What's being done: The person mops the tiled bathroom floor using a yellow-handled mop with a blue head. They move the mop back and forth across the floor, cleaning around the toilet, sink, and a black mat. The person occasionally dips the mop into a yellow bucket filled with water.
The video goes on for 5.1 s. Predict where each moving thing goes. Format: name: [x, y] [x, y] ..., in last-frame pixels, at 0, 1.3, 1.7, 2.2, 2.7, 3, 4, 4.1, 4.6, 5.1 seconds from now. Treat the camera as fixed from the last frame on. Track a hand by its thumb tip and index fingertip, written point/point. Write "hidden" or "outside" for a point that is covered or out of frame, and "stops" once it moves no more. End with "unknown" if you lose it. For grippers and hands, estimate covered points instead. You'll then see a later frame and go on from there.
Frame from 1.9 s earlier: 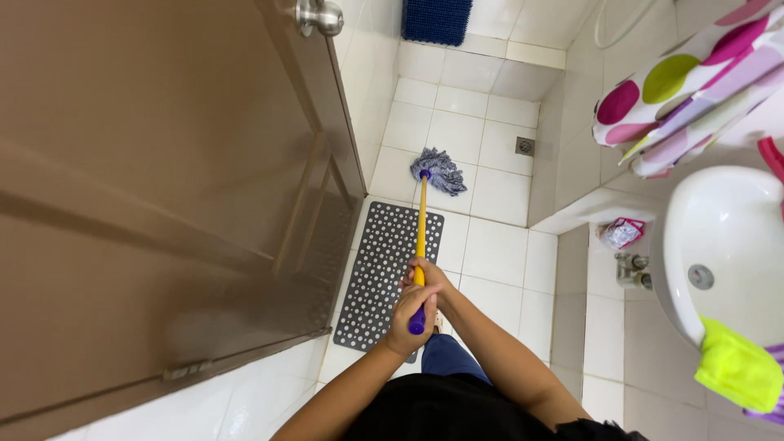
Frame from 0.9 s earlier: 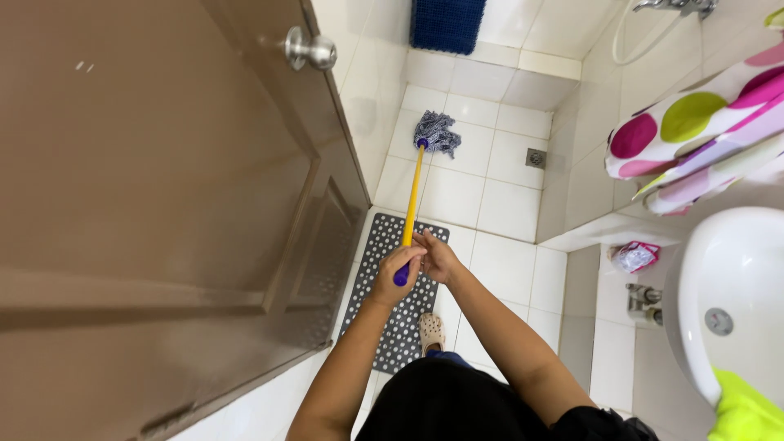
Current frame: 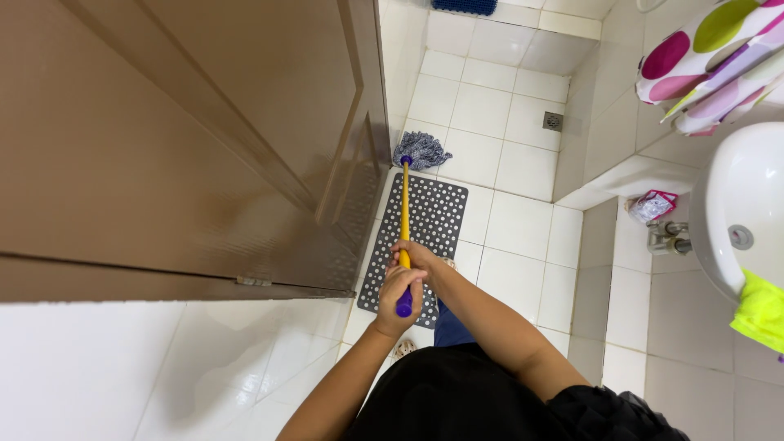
yellow-handled mop with blue head: [405, 220] [470, 16] outside outside outside outside outside outside [600, 5] [615, 3]
left hand: [418, 276]/[422, 272] [487, 40]/[491, 37] outside outside outside [635, 8]/[642, 8] outside outside outside outside
right hand: [389, 245]/[397, 252] [470, 71]/[457, 71] [479, 30]/[465, 31] [487, 8]/[494, 15] [551, 15]/[557, 20] [580, 21]/[584, 26] [587, 19]/[571, 17] [581, 34]/[564, 28] [564, 74]/[560, 75] [576, 89]/[573, 88]

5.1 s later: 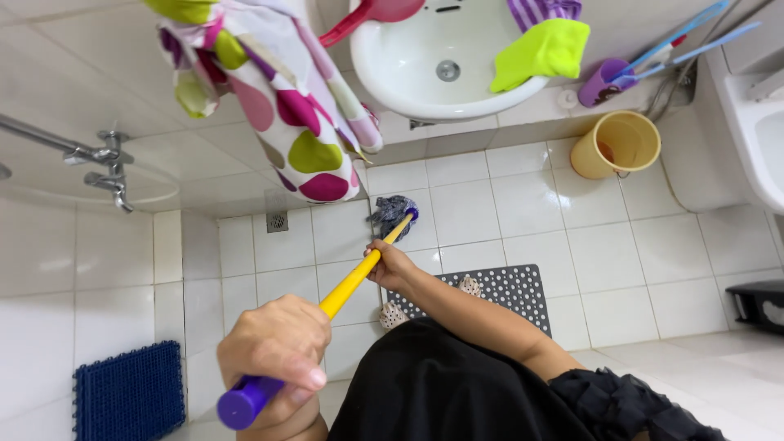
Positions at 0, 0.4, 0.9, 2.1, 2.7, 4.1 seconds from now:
yellow-handled mop with blue head: [359, 274] [371, 240] [461, 222] [493, 180] [377, 220] [646, 191]
left hand: [313, 386]/[314, 370] [245, 297]/[235, 270] [407, 239]/[405, 223] [467, 202]/[478, 201] [390, 260]/[407, 239] [649, 203]/[661, 201]
right hand: [369, 242]/[371, 247] [407, 213]/[404, 219] [470, 204]/[461, 206] [451, 206]/[485, 180] [361, 218]/[363, 212] [575, 212]/[590, 191]

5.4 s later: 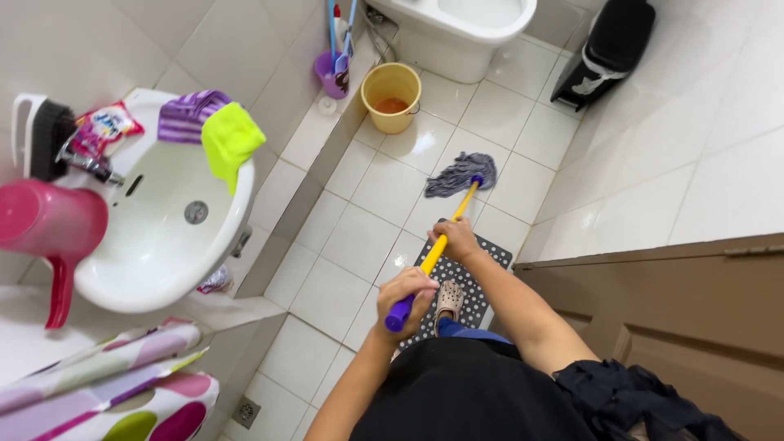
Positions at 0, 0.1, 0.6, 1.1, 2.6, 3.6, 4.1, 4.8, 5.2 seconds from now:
yellow-handled mop with blue head: [445, 238] [474, 207] [507, 165] [420, 220] [477, 40] [453, 32] [373, 81] [399, 61] [401, 37]
left hand: [430, 289]/[432, 286] [451, 255]/[452, 248] [487, 233]/[492, 221] [373, 263]/[379, 250] [485, 72]/[493, 61] [428, 61]/[429, 52] [349, 98]/[345, 80] [422, 72]/[423, 58] [431, 51]/[431, 42]
right hand: [428, 235]/[438, 239] [454, 220]/[461, 218] [486, 208]/[486, 187] [407, 233]/[410, 220] [451, 96]/[467, 68] [421, 108]/[442, 75] [362, 109]/[371, 101] [401, 95]/[397, 92] [394, 81]/[400, 73]

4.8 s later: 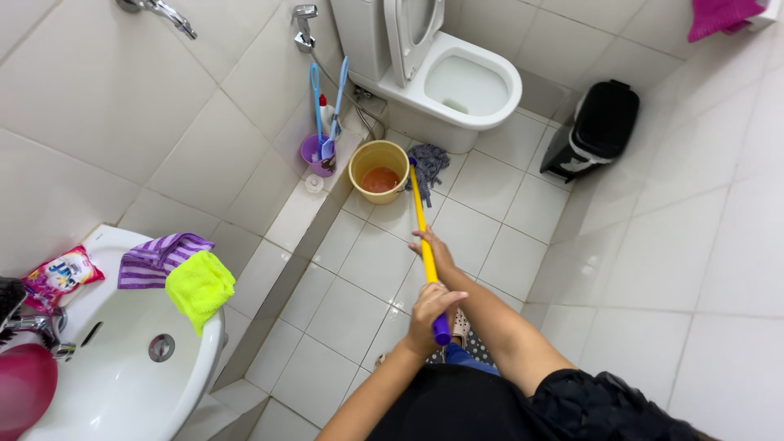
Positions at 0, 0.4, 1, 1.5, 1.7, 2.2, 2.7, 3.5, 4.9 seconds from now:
yellow-handled mop with blue head: [424, 233] [430, 216] [419, 262] [480, 237] [517, 185] [569, 141] [513, 187] [444, 234] [577, 139]
left hand: [457, 298]/[461, 293] [469, 276]/[471, 272] [400, 331]/[401, 320] [460, 306]/[461, 298] [503, 247]/[505, 236] [573, 200]/[570, 193] [489, 256]/[491, 250] [428, 304]/[438, 292] [595, 210]/[599, 204]
right hand: [418, 239]/[414, 234] [414, 235]/[421, 226] [387, 265]/[403, 273] [454, 261]/[460, 251] [493, 229]/[488, 208] [527, 179]/[534, 180] [462, 228]/[474, 226] [412, 253]/[417, 252] [550, 170]/[554, 170]

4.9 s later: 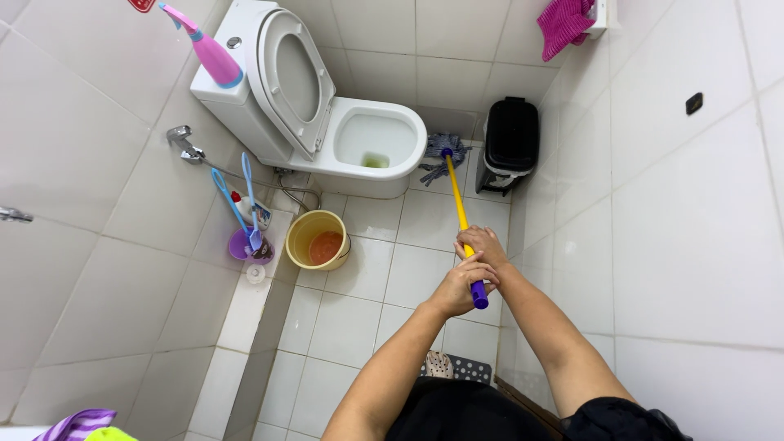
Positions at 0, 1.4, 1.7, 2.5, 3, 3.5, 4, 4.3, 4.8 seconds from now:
yellow-handled mop with blue head: [462, 218] outside [418, 415] [524, 318] [582, 268] [618, 238] [637, 215] [615, 221] [594, 243]
left hand: [494, 287]/[495, 282] outside outside/[396, 437] [545, 308]/[540, 286] [666, 255]/[653, 238] [733, 226]/[724, 225] [734, 200]/[727, 169] [677, 195]/[663, 200] [667, 204]/[652, 209]
right hand: [455, 246]/[459, 244] [367, 401]/[382, 407] [393, 377]/[401, 374] [478, 289]/[476, 284] [528, 251]/[538, 238] [554, 231]/[551, 236] [578, 213]/[577, 209] [554, 253]/[558, 246] [542, 262]/[545, 265]

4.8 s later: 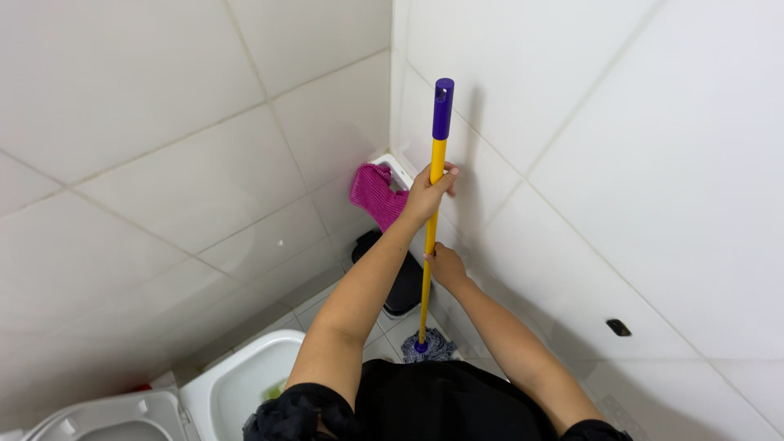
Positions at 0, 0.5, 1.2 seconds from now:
yellow-handled mop with blue head: [431, 230] [423, 213] [468, 121]
left hand: [457, 170]/[457, 175] [430, 205]/[413, 185] [376, 202]/[382, 188]
right hand: [423, 253]/[430, 252] [426, 255]/[427, 245] [400, 210]/[399, 198]

